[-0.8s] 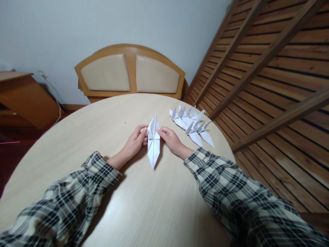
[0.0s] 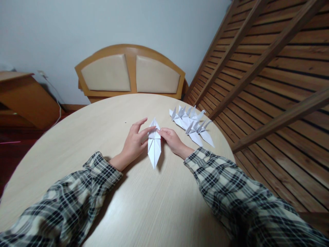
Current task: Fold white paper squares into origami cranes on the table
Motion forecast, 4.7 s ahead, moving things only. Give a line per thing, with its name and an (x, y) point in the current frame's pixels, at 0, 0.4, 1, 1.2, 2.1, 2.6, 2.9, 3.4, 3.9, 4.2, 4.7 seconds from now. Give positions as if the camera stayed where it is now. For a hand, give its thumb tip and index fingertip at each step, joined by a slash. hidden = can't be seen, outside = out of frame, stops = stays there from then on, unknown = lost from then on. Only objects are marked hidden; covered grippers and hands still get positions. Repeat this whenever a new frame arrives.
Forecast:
white origami paper crane: (155, 144) (156, 136) (152, 130) (154, 133) (154, 134) (153, 139) (153, 140) (153, 143) stops
left hand: (149, 137)/(155, 128) (150, 136)/(155, 133) (153, 135)/(155, 138) (155, 138)/(156, 141) (154, 136)/(154, 141) (152, 135)/(152, 141) (152, 135)/(153, 141) (150, 135)/(151, 139) (149, 135)/(153, 138) stops
right hand: (156, 131)/(159, 138) (159, 127)/(159, 137) (158, 128)/(155, 130) (155, 132)/(154, 133) (154, 136)/(152, 135) (154, 136)/(151, 134) (155, 135)/(151, 134) (156, 136)/(151, 133) (158, 135)/(151, 134) (158, 135)/(151, 135) (156, 134)/(152, 125)

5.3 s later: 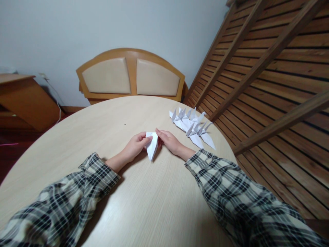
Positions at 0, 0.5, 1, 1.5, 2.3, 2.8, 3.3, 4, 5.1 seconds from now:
white origami paper crane: (152, 145) (153, 147) (152, 148) (152, 148) (151, 146) (153, 141) (152, 140) (148, 141) (151, 128)
right hand: (155, 130)/(156, 140) (154, 131)/(156, 141) (153, 134)/(156, 144) (153, 133)/(155, 143) (151, 135)/(156, 144) (154, 131)/(157, 139) (157, 129)/(157, 138) (155, 138)/(153, 130) (153, 137)/(155, 137)

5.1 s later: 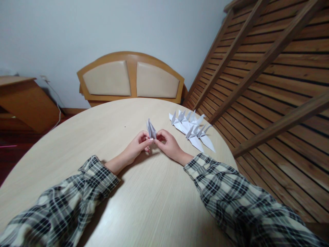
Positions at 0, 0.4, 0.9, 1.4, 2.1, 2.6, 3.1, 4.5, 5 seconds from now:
left hand: (154, 139)/(150, 140) (154, 141)/(151, 139) (151, 137)/(149, 138) (149, 137)/(147, 138) (150, 138)/(145, 132) (151, 137)/(150, 143) (152, 138)/(151, 141) stops
right hand: (153, 140)/(155, 140) (152, 140)/(154, 140) (153, 139)/(154, 139) (152, 139)/(153, 139) (152, 139)/(156, 138) (152, 140)/(156, 135) (152, 141)/(154, 132) (156, 140)/(152, 139) (157, 139)/(154, 140)

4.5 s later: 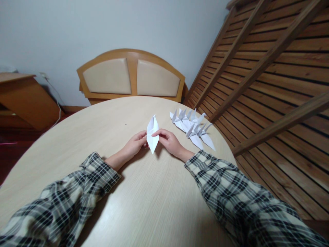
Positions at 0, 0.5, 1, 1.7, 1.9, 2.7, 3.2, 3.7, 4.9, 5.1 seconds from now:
white origami paper crane: (153, 134) (153, 134) (153, 134) (152, 134) (152, 135) (153, 134) (150, 132) (147, 126) (151, 131) (152, 132)
left hand: (152, 138)/(154, 138) (152, 138)/(153, 138) (153, 136)/(152, 139) (153, 136)/(153, 138) (153, 135)/(152, 138) (153, 136)/(148, 134) (153, 135)/(151, 136) (152, 134)/(149, 131) (150, 134)/(151, 135) (152, 135)/(153, 136)
right hand: (156, 138)/(152, 137) (158, 137)/(154, 138) (158, 137)/(153, 139) (155, 132)/(158, 134) (154, 133)/(157, 139) (154, 134)/(158, 139) (155, 133)/(154, 133) (156, 135)/(148, 130) (154, 135)/(156, 129) (155, 135)/(156, 130)

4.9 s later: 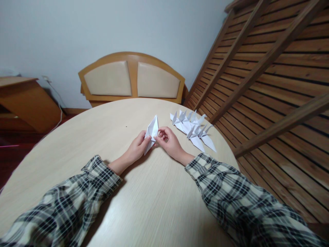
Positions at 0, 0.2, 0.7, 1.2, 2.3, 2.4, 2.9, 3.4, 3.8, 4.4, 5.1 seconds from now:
white origami paper crane: (152, 134) (153, 134) (153, 136) (152, 137) (152, 136) (152, 135) (154, 139) (157, 140) (159, 145) (160, 151) (160, 151)
left hand: (151, 137)/(152, 138) (153, 138)/(154, 139) (155, 140)/(155, 141) (153, 140)/(155, 138) (150, 134)/(151, 138) (152, 135)/(151, 138) (154, 139)/(153, 142) (156, 141)/(153, 139) (150, 134)/(151, 137) (150, 138)/(149, 133) (150, 138)/(151, 134)
right hand: (155, 137)/(157, 131) (156, 137)/(157, 132) (159, 137)/(156, 135) (159, 138)/(154, 138) (160, 139)/(155, 142) (160, 139)/(155, 143) (159, 137)/(163, 131) (154, 135)/(155, 136) (154, 135)/(153, 138) (150, 144)/(150, 146) (151, 144)/(152, 145)

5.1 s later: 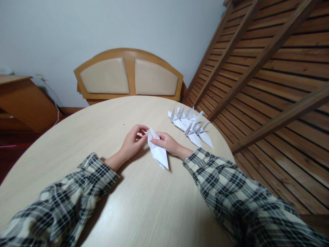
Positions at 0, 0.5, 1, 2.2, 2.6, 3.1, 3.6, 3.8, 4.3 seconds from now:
white origami paper crane: (157, 148) (157, 149) (157, 150) (157, 151) (154, 149) (154, 149) (151, 143) (153, 138) (154, 132)
left hand: (148, 135)/(148, 131) (149, 135)/(148, 134) (150, 135)/(149, 136) (150, 136)/(148, 141) (147, 133)/(145, 139) (148, 133)/(146, 139) (143, 128)/(140, 137) (145, 129)/(140, 141) (150, 133)/(151, 136)
right hand: (149, 141)/(150, 142) (149, 137)/(150, 141) (150, 135)/(153, 140) (151, 135)/(155, 141) (149, 139)/(150, 141) (148, 140)/(149, 143) (148, 140)/(149, 141) (152, 134)/(152, 135) (158, 126)/(157, 130)

